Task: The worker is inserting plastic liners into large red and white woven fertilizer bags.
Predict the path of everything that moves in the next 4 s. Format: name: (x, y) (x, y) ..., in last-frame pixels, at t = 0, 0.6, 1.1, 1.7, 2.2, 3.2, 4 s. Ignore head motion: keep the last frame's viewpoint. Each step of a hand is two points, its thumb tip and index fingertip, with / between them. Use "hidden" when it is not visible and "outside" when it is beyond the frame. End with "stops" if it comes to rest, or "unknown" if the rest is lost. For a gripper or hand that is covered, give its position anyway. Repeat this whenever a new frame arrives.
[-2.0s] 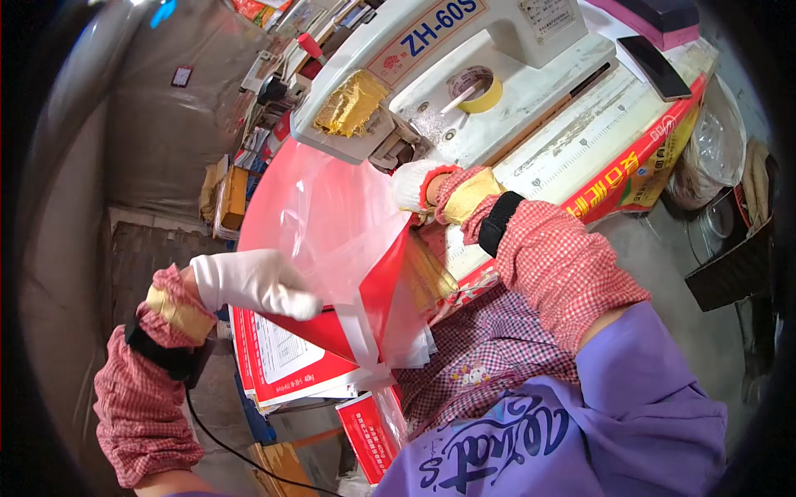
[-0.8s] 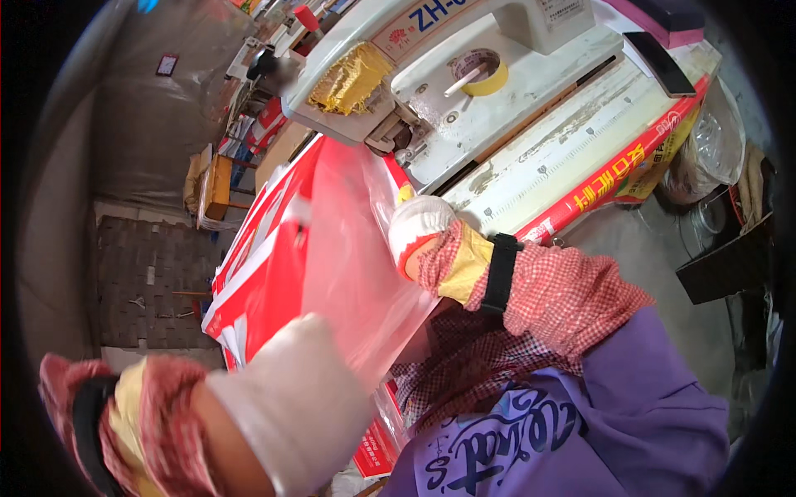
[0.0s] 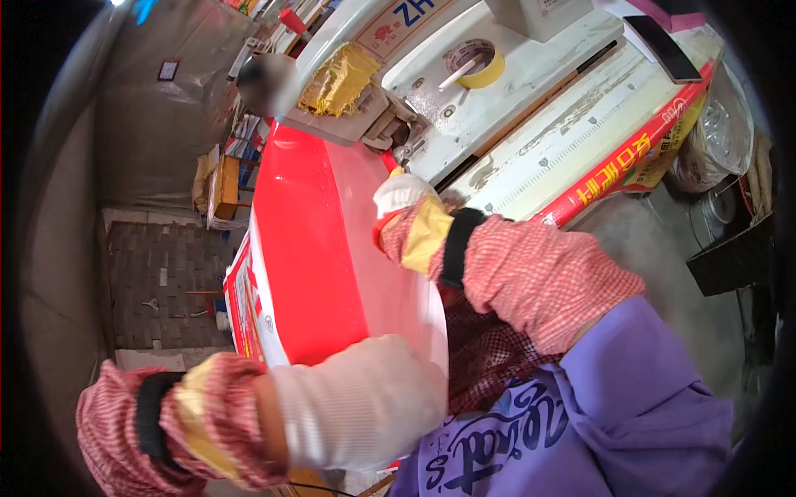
red and white fertilizer bag with liner: (330, 255) (326, 204) (275, 198) (255, 258) (316, 325) (396, 427) (405, 421)
left hand: (403, 428)/(403, 401) (338, 288)/(338, 276) (365, 201)/(365, 199) (189, 374)/(169, 364) (325, 432)/(335, 421) (481, 474)/(484, 477) (338, 426)/(329, 424)
right hand: (423, 183)/(431, 196) (411, 231)/(411, 221) (388, 202)/(385, 188) (281, 372)/(295, 368) (401, 213)/(388, 233) (376, 369)/(378, 366) (391, 358)/(388, 372)

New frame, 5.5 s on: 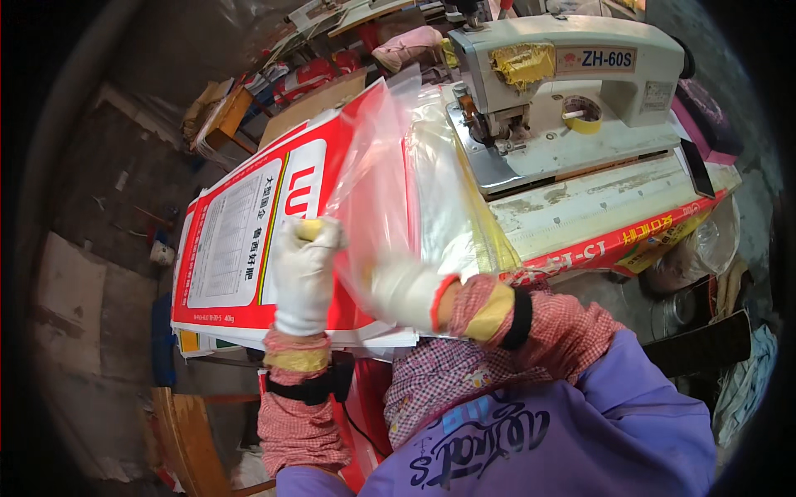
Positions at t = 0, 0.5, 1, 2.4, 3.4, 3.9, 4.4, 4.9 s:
red and white fertilizer bag with liner: (280, 230) (299, 232) (317, 268) (306, 276) (298, 264) (314, 234) (333, 246) (323, 254)
left hand: (336, 224)/(332, 230) (376, 414)/(382, 412) (390, 137)/(396, 123) (379, 127)/(379, 129) (296, 83)/(303, 75) outside (317, 15)/(321, 14) (301, 10)/(287, 21)
right hand: (388, 294)/(383, 287) (420, 134)/(413, 132) (358, 199)/(349, 175) (347, 251)/(323, 223) (325, 266)/(323, 265) (419, 355)/(407, 353) (470, 232)/(476, 182) (408, 239)/(409, 227)

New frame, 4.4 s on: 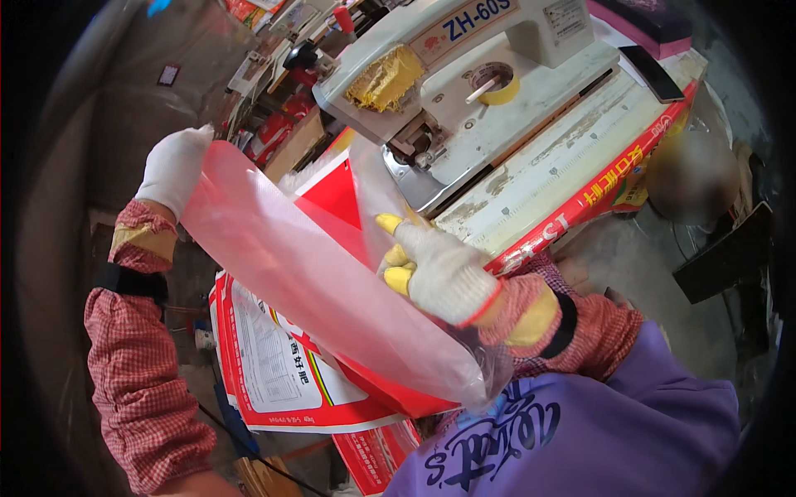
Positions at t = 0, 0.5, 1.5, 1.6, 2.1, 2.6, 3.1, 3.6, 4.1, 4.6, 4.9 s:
red and white fertilizer bag with liner: (323, 304) (316, 314) (387, 315) (386, 318) (387, 287) (365, 265) (361, 244) (340, 263) (344, 247) (349, 249) (336, 228)
left hand: (200, 143)/(205, 137) (196, 133)/(191, 146) (387, 160)/(392, 156) (385, 162)/(393, 159) (364, 144)/(369, 140) (359, 160)/(360, 153) (447, 333)/(463, 281) (413, 325)/(401, 311) (457, 397)/(450, 394) (466, 389)/(460, 382) (379, 321)/(368, 314)
right hand: (396, 276)/(389, 223) (351, 298)/(353, 284) (525, 292)/(518, 283) (528, 300)/(524, 292) (495, 290)/(481, 266) (427, 186)/(430, 182) (421, 191)/(418, 187) (419, 189)/(416, 183) (435, 269)/(425, 259) (426, 203)/(428, 191) (424, 216)/(428, 208)

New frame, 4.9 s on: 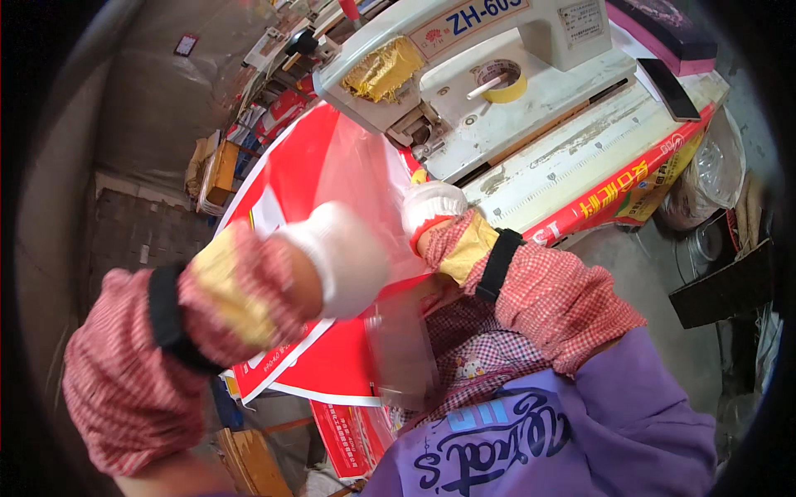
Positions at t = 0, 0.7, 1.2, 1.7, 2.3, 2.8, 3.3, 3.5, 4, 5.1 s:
red and white fertilizer bag with liner: (323, 211) (327, 229) (344, 225) (343, 212) (289, 170) (260, 191) (235, 323) (263, 354) (285, 446) (354, 435)
left hand: (353, 309)/(344, 301) (428, 369)/(421, 360) (437, 365)/(439, 350) (384, 317)/(386, 308) (396, 192)/(395, 188) (225, 282)/(223, 276) (272, 388)/(294, 364) (282, 419)/(289, 404) outside/(339, 495) (436, 480)/(436, 481)
right hand: (416, 206)/(422, 198) (412, 207)/(415, 202) (419, 177)/(408, 190) (427, 220)/(426, 205) (409, 178)/(400, 173) (370, 203)/(358, 195) (342, 407)/(349, 389) (340, 344)/(346, 352) (319, 353)/(319, 342) (372, 359)/(370, 365)

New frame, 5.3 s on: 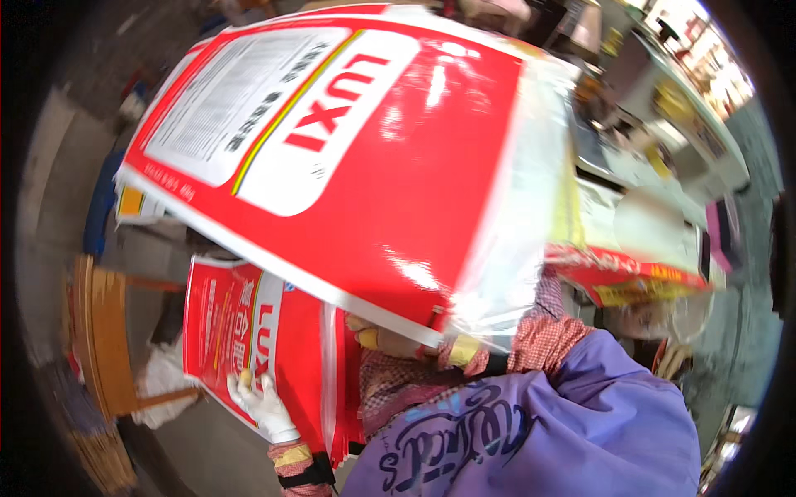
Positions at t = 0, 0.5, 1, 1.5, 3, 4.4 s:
red and white fertilizer bag with liner: (330, 143) (330, 143) (330, 143) (335, 119) (325, 136) (366, 131)
left hand: (264, 378)/(248, 372) (501, 360)/(488, 303) (458, 334)/(458, 328) (471, 359)/(480, 337) (524, 26)/(542, 9) outside
right hand: (386, 311)/(373, 308) (454, 312)/(438, 299) (548, 269)/(536, 262) (529, 191)/(505, 207) (457, 54)/(461, 45) (600, 205)/(619, 186)

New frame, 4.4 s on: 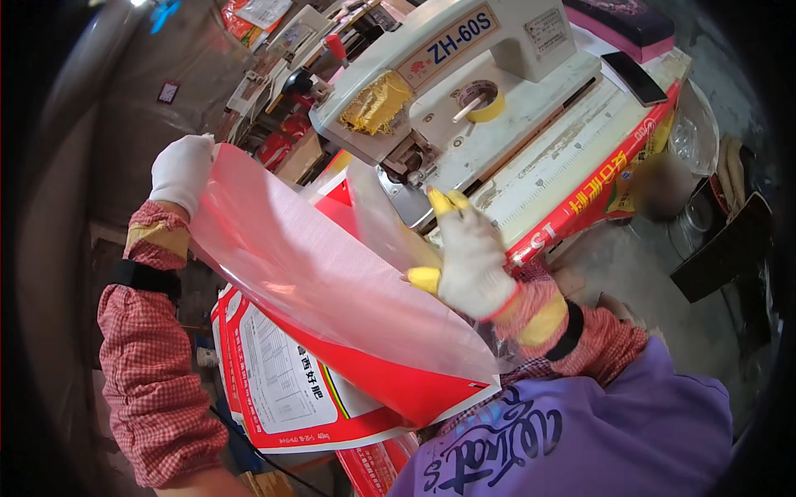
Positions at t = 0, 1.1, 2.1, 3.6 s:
red and white fertilizer bag with liner: (330, 311) (384, 321) (368, 274) (344, 262)
left hand: (211, 142)/(202, 156) (373, 184)/(377, 176) (310, 135)/(311, 123) (350, 355)/(336, 352)
right hand: (426, 263)/(434, 220) (518, 334)/(515, 327) (424, 217)/(425, 206) (442, 251)/(445, 247)

